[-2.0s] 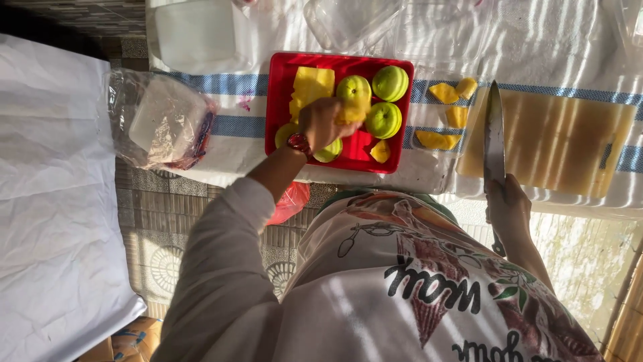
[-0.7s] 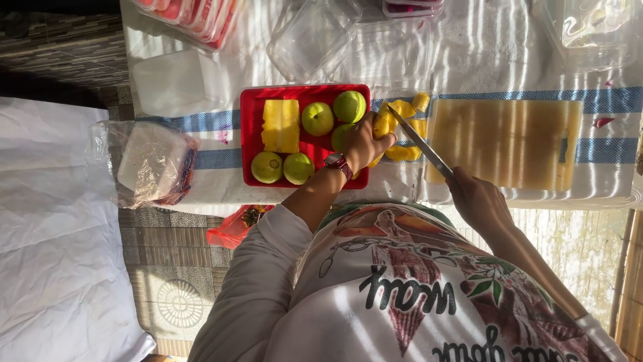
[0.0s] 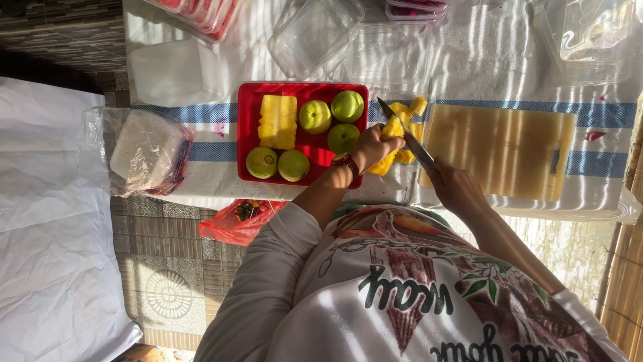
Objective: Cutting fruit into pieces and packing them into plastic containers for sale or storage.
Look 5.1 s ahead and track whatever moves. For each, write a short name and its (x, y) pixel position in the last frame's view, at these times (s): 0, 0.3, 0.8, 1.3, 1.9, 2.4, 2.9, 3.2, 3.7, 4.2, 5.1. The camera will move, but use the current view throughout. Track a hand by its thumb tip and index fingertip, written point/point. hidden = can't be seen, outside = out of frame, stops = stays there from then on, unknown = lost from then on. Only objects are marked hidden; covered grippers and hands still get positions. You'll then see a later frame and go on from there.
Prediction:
kitchen knife with black handle: (418, 151) (416, 150) (432, 144) (418, 154) (419, 153) (424, 155) (413, 151) (408, 156) (436, 144) (427, 157) (414, 152)
peeled mango chunk: (388, 145) (391, 148) (391, 145) (389, 153) (387, 155) (390, 143) (392, 148) (387, 152) (373, 145) (386, 133) (395, 146)
left hand: (405, 145)/(393, 139) (402, 152)/(392, 144) (404, 158)/(394, 131) (399, 159)/(392, 129) (401, 162)/(398, 145) (403, 151)/(389, 133) (406, 156)/(397, 141) (410, 149)/(401, 142) (387, 134)/(383, 134) (395, 137)/(382, 126) (408, 146)/(397, 132)
right hand: (429, 173)/(433, 174) (428, 172)/(432, 176) (440, 170)/(443, 172) (434, 178)/(436, 178) (435, 179)/(437, 181) (439, 184)/(443, 185) (424, 177)/(426, 179) (420, 176)/(422, 178) (446, 170)/(449, 171) (443, 181)/(450, 187) (426, 179)/(429, 177)

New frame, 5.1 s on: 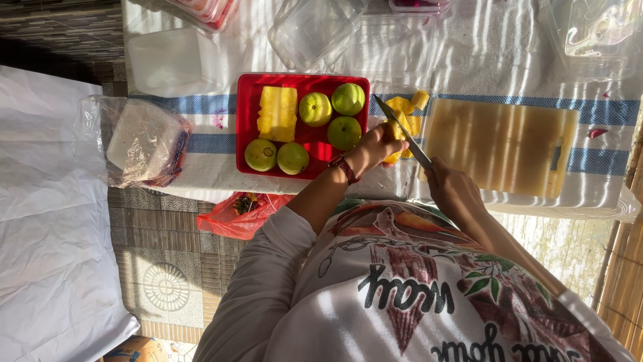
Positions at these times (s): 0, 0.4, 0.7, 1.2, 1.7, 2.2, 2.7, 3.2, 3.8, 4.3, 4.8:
kitchen knife with black handle: (414, 148) (411, 154) (405, 155) (413, 154) (413, 155) (408, 151) (417, 150) (457, 136) (440, 153) (428, 156) (428, 157)
peeled mango chunk: (395, 141) (394, 146) (388, 148) (392, 147) (392, 147) (389, 149) (393, 148) (362, 137) (366, 144) (379, 134) (389, 126)
left hand: (408, 141)/(397, 128) (403, 146)/(393, 137) (403, 145)/(395, 140) (406, 138)/(399, 140) (405, 138)/(398, 142) (403, 141)/(394, 139) (408, 144)/(396, 141) (383, 137)/(373, 126) (381, 140)/(367, 131) (392, 150)/(378, 128) (402, 141)/(393, 127)
right hand: (426, 174)/(429, 172) (420, 174)/(422, 175) (417, 175)/(419, 172) (420, 174)/(421, 173) (420, 176)/(422, 175) (422, 172)/(423, 171) (426, 170)/(425, 167) (459, 161)/(462, 164) (452, 175)/(455, 181) (442, 178)/(445, 178) (445, 187)/(447, 187)

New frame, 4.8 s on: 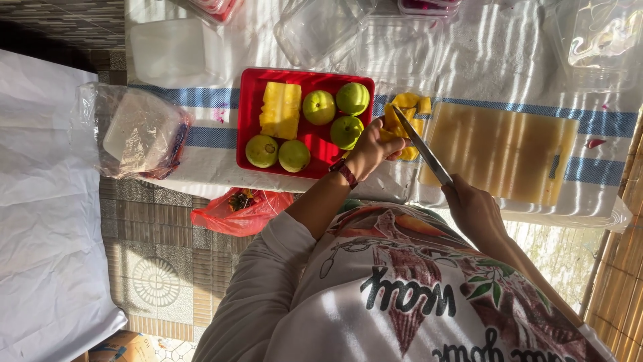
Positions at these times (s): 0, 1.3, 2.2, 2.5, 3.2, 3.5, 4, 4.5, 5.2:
kitchen knife with black handle: (430, 159) (412, 158) (456, 146) (480, 154) (447, 158) (435, 169) (430, 172) (407, 167) (372, 177)
peeled mango chunk: (393, 127) (394, 147) (348, 136) (331, 145) (350, 130) (344, 128) (337, 130) (336, 133) (321, 155)
left hand: (405, 142)/(397, 127) (408, 148)/(403, 149) (361, 137)/(354, 121) (339, 142)/(339, 132) (354, 141)/(351, 114) (351, 143)/(352, 111) (348, 146)/(347, 110) (353, 144)/(350, 116) (326, 149)/(329, 147)
right hand: (446, 189)/(447, 189) (421, 181)/(425, 182) (463, 167)/(459, 152) (479, 156)/(470, 147) (455, 171)/(450, 159) (445, 171)/(433, 159) (442, 176)/(430, 162) (423, 182)/(414, 170) (386, 188)/(385, 183)

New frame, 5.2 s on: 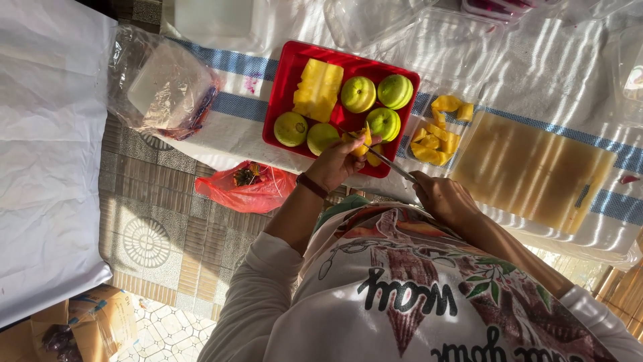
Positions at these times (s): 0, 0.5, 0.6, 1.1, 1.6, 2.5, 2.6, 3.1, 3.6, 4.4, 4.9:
kitchen knife with black handle: (404, 174) (405, 175) (405, 175) (405, 176) (412, 189) (456, 170) (498, 166) (564, 203) (566, 193) (555, 170) (548, 156)
peeled mango chunk: (361, 142) (362, 146) (362, 147) (359, 154) (355, 167) hidden hidden hidden hidden hidden hidden
left hand: (368, 136)/(369, 135) (366, 140)/(363, 144) (366, 145)/(362, 146) (364, 156)/(362, 150) (360, 164)/(357, 163) (390, 143)/(389, 122) (424, 140)/(430, 120) (440, 142)/(448, 123) (431, 125)/(442, 112) (454, 109)/(449, 111) (339, 119)/(345, 114)
right hand: (417, 187)/(415, 182) (421, 189)/(416, 182) (420, 189)/(417, 183) (422, 189)/(419, 182) (416, 193)/(410, 188) (460, 192)/(460, 190) (493, 193)/(491, 193) (537, 236)/(533, 249) (542, 226)/(541, 241) (531, 197)/(536, 180) (533, 180)/(538, 172)

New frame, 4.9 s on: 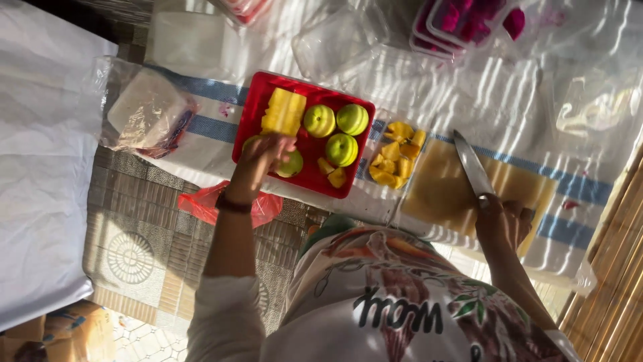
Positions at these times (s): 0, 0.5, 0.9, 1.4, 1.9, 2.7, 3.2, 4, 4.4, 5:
kitchen knife with black handle: (478, 181) (452, 181) stops
clear plastic lid: (188, 42) (188, 42) (188, 42) (179, 45) (155, 37) (412, 170) (395, 158) (395, 152) (390, 147) (391, 153)
left hand: (288, 143)/(296, 139) (272, 182)/(253, 161) (243, 190)/(239, 176) (220, 197)/(219, 184) (225, 192)/(225, 179) (258, 147)/(262, 136) (292, 161)/(300, 151) (283, 166)/(291, 157) stops
right hand: (480, 202)/(486, 194) (391, 125)/(384, 104) (221, 95)/(195, 47) (204, 76)/(177, 17) (196, 71)/(156, 20) (381, 165)/(421, 150) (356, 171)/(401, 162) (353, 165)/(399, 149) (357, 152)/(401, 135) (351, 166)/(395, 151)

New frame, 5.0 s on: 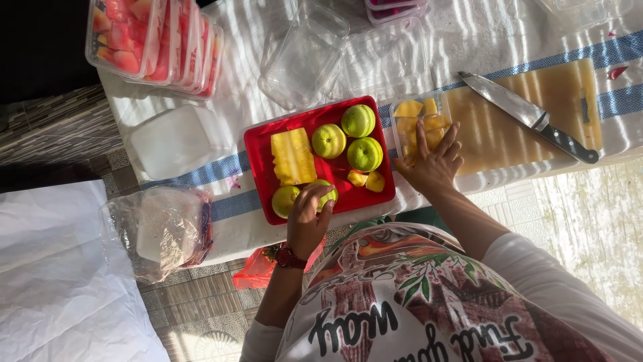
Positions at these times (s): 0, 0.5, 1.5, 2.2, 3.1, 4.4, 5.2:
left hand: (331, 200)/(333, 188) (328, 199)/(329, 187) (319, 203)/(318, 191) (331, 198)/(332, 185) (340, 196)/(342, 183) (329, 196)/(330, 184) (331, 187)/(333, 175)
right hand: (388, 160)/(420, 121) (399, 155)/(422, 126) (394, 135)/(391, 104) (451, 144)/(458, 132) (455, 146)/(455, 139) (393, 134)/(392, 104) (408, 148)/(431, 106)

